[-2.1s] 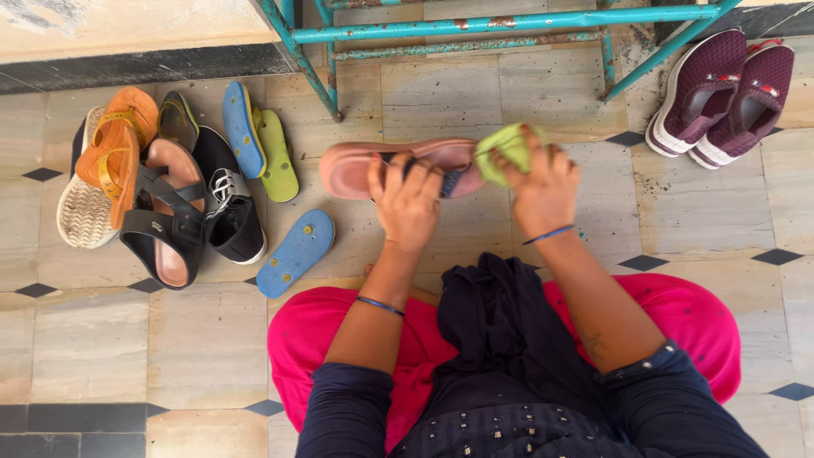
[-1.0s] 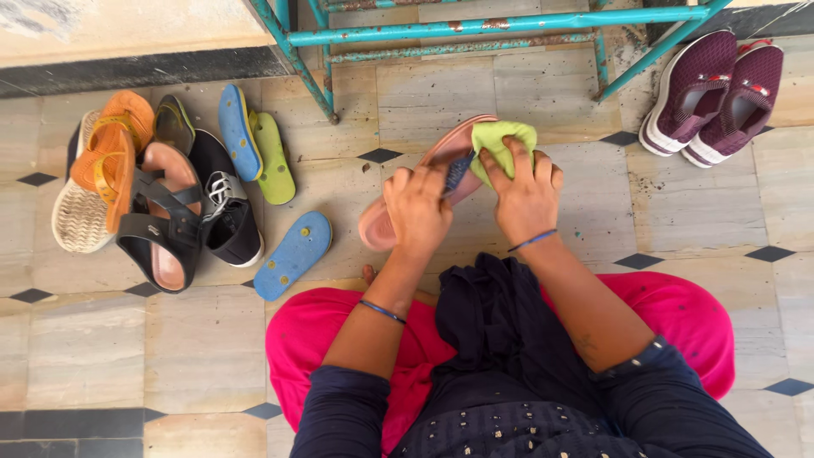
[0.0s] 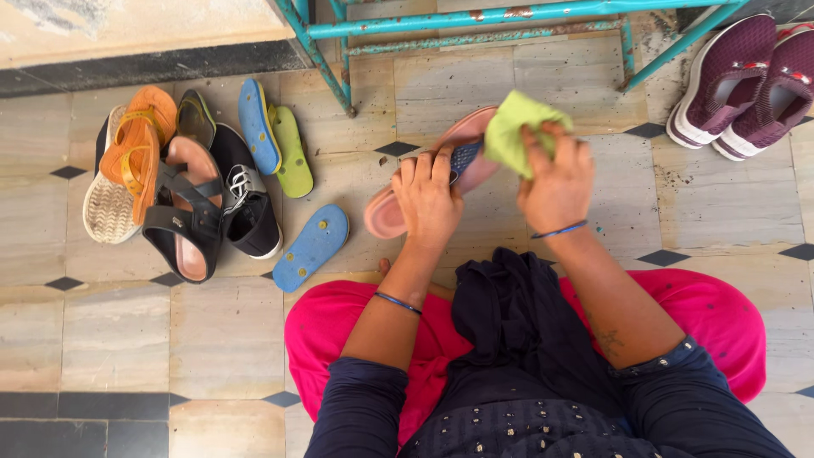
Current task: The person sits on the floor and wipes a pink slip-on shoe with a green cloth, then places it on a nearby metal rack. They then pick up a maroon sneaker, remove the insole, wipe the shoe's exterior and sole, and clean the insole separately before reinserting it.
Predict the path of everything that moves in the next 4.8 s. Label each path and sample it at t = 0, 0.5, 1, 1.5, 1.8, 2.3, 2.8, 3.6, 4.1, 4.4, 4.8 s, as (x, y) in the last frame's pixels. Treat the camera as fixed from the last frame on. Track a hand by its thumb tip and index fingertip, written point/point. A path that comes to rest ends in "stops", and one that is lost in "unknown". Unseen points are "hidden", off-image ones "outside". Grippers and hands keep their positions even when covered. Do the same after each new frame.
pink sandal with navy strap: (435, 172) (458, 156) (477, 155) (536, 129) (483, 132) (457, 161) (465, 167) (469, 182) (471, 191) (448, 183) (468, 184)
green cloth: (523, 131) (499, 157) (507, 169) (558, 167) (575, 135) (509, 168) (507, 178) (486, 167) (498, 159) (486, 174) (520, 155)
left hand: (449, 183)/(448, 145) (468, 172)/(440, 146) (497, 192)/(483, 149) (487, 191)/(479, 177) (461, 179)/(431, 160) (485, 180)/(415, 143) (498, 188)/(441, 139) (494, 202)/(460, 140) (487, 224)/(483, 170) (486, 222)/(488, 152) (479, 215)/(460, 133)
right hand: (529, 181)/(521, 134) (498, 189)/(498, 153) (495, 181)/(495, 167) (563, 146)/(565, 138) (558, 137)/(580, 118) (504, 175)/(513, 150) (507, 181)/(509, 162) (500, 201)/(486, 158) (514, 193)/(481, 168) (499, 202)/(470, 197) (530, 180)/(511, 159)

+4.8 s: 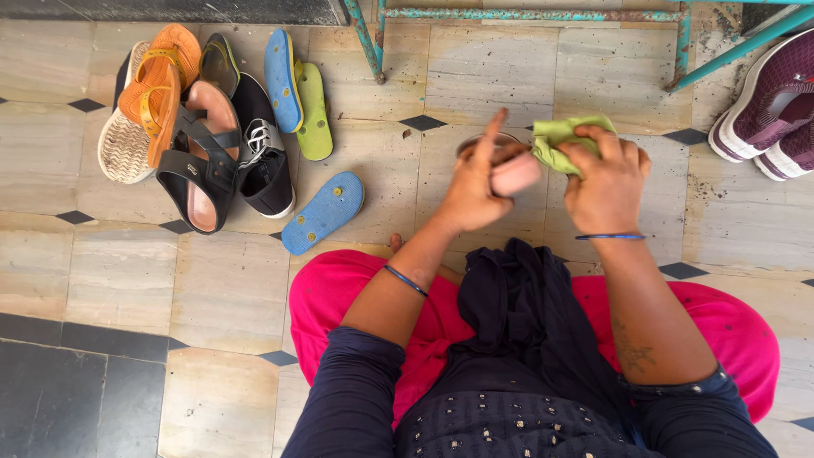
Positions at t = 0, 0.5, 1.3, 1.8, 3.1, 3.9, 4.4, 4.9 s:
pink sandal with navy strap: (506, 168) (491, 156) (473, 178) (499, 193) (435, 136) (472, 116) (482, 138) (494, 174)
green cloth: (567, 142) (533, 148) (518, 153) (579, 126) (488, 200) (519, 165) (526, 147) (612, 133)
left hand: (512, 202)/(507, 111) (512, 191)/(510, 129) (486, 180)/(468, 116) (478, 218)/(508, 135) (418, 131)/(398, 108) (444, 102)/(439, 77) (481, 142)/(476, 84) (457, 168)/(466, 98)
right hand: (573, 171)/(557, 146) (547, 180)/(524, 145) (530, 177)/(521, 140) (586, 155)/(579, 118) (501, 221)/(474, 215) (538, 200)/(513, 169) (541, 179)/(511, 154) (628, 130)/(613, 93)

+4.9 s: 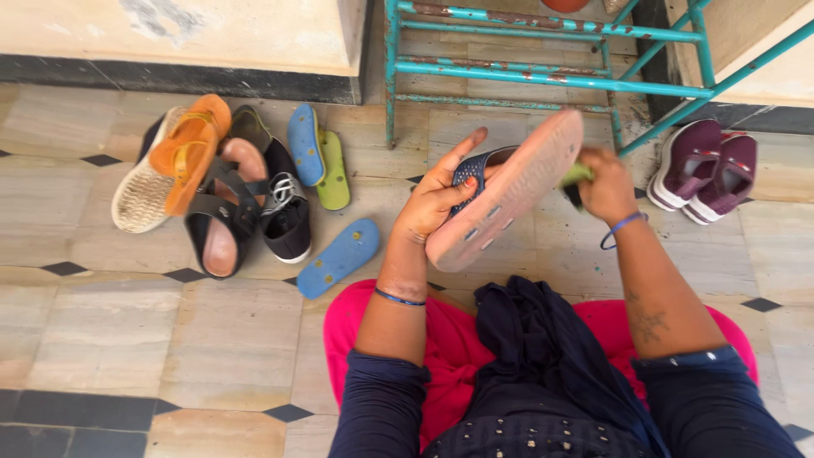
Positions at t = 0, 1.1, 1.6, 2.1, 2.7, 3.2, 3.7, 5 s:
pink sandal with navy strap: (506, 191) (493, 168) (517, 167) (526, 205) (524, 222) (522, 225) (524, 230) (455, 180)
green cloth: (576, 178) (520, 214) (489, 243) stops
left hand: (479, 186)/(484, 137) (460, 164)/(466, 135) (510, 185)/(499, 153) (500, 175)/(473, 152) (309, 144)/(296, 155) (297, 115)/(265, 123) (234, 133)/(188, 120) (452, 184)/(449, 184)
right hand: (586, 177)/(574, 151) (522, 226)/(526, 199) (509, 214)/(500, 192) (526, 231)/(515, 222) (530, 244)/(517, 236) (525, 255)/(519, 241) (527, 262)/(524, 248) (488, 278)/(477, 241)

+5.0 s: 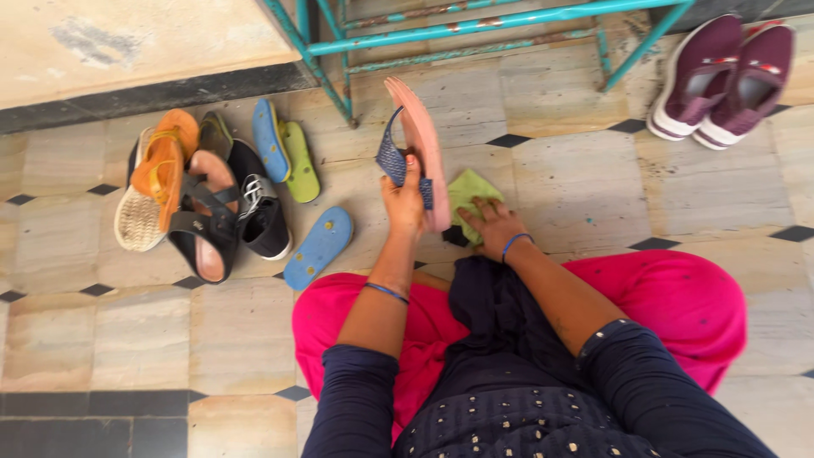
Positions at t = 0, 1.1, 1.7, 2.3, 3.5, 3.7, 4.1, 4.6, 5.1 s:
pink sandal with navy strap: (416, 153) (429, 173) (443, 172) (451, 192) (441, 162) (439, 163) (433, 156) (448, 162) (443, 155)
green cloth: (472, 204) (494, 214) (487, 175) (509, 172) (526, 146) (527, 149) (463, 168) (523, 191) (490, 195)
left hand: (412, 159)/(411, 157) (427, 191)/(432, 180) (458, 208)/(461, 201) (463, 215)/(461, 202) (431, 184)/(432, 165) (443, 181)/(435, 161) (437, 201)/(439, 168) (441, 201)/(437, 161) (443, 194)/(436, 167)
right hand: (477, 245)/(460, 208) (507, 237)/(494, 214) (492, 208)/(480, 181) (531, 193)/(516, 172) (522, 166)/(529, 137) (517, 172)/(527, 148) (470, 193)/(455, 176) (516, 199)/(519, 197) (498, 216)/(479, 207)

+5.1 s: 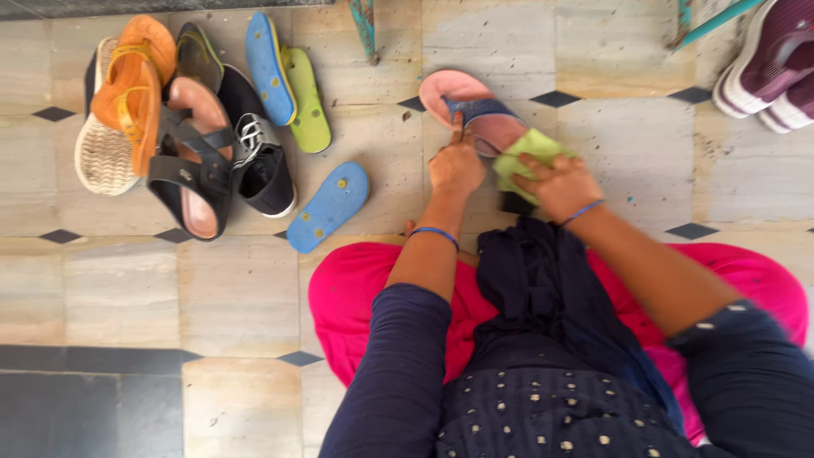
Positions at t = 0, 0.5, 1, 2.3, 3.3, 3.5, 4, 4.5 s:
pink sandal with navy strap: (477, 116) (479, 119) (477, 93) (500, 165) (433, 84) (473, 71) outside outside
green cloth: (529, 165) (551, 167) (551, 143) (569, 60) (499, 161) stops
left hand: (473, 160)/(466, 129) (486, 161)/(476, 124) (504, 121)/(458, 97) (508, 152)/(511, 104) (456, 80)/(409, 62) (489, 85)/(442, 66) (607, 108)/outside outside
right hand: (535, 189)/(514, 177) (555, 191)/(549, 182) (575, 169)/(566, 137) (599, 110)/(596, 72) (492, 202)/(500, 140) (488, 205)/(484, 161) (614, 156)/(691, 92) outside

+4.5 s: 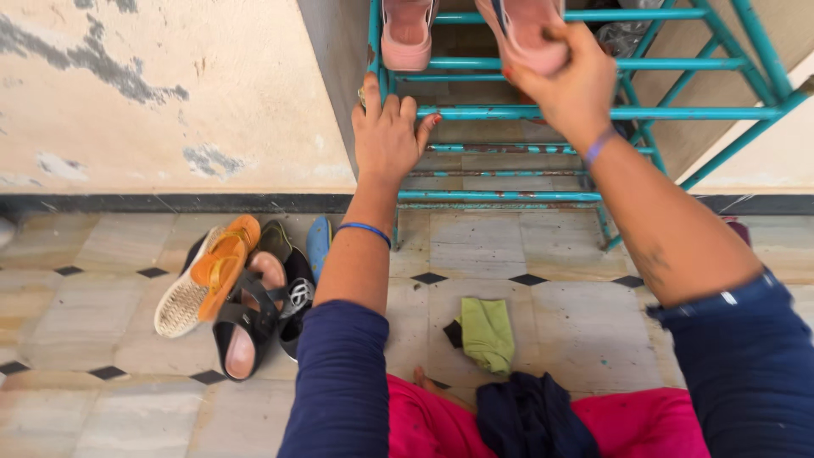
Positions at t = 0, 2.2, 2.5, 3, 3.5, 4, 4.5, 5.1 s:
maroon sneaker with white sole: (669, 260) (669, 260) (669, 260) (681, 245) (647, 279) (479, 270) (446, 279) (442, 276)
left hand: (437, 114)/(406, 113) (434, 127)/(406, 97) (503, 269)/(491, 256) (409, 301)/(416, 314) (414, 285)/(395, 279) (434, 267)/(454, 266) (412, 274)/(428, 258) (405, 273)/(434, 257)
right hand: (509, 70)/(547, 28) (620, 291)/(628, 278) (623, 276)/(643, 260) (650, 301)/(686, 262) (621, 292)/(640, 290) (531, 313)/(527, 304) (500, 300)/(489, 288) (479, 307)/(469, 282)

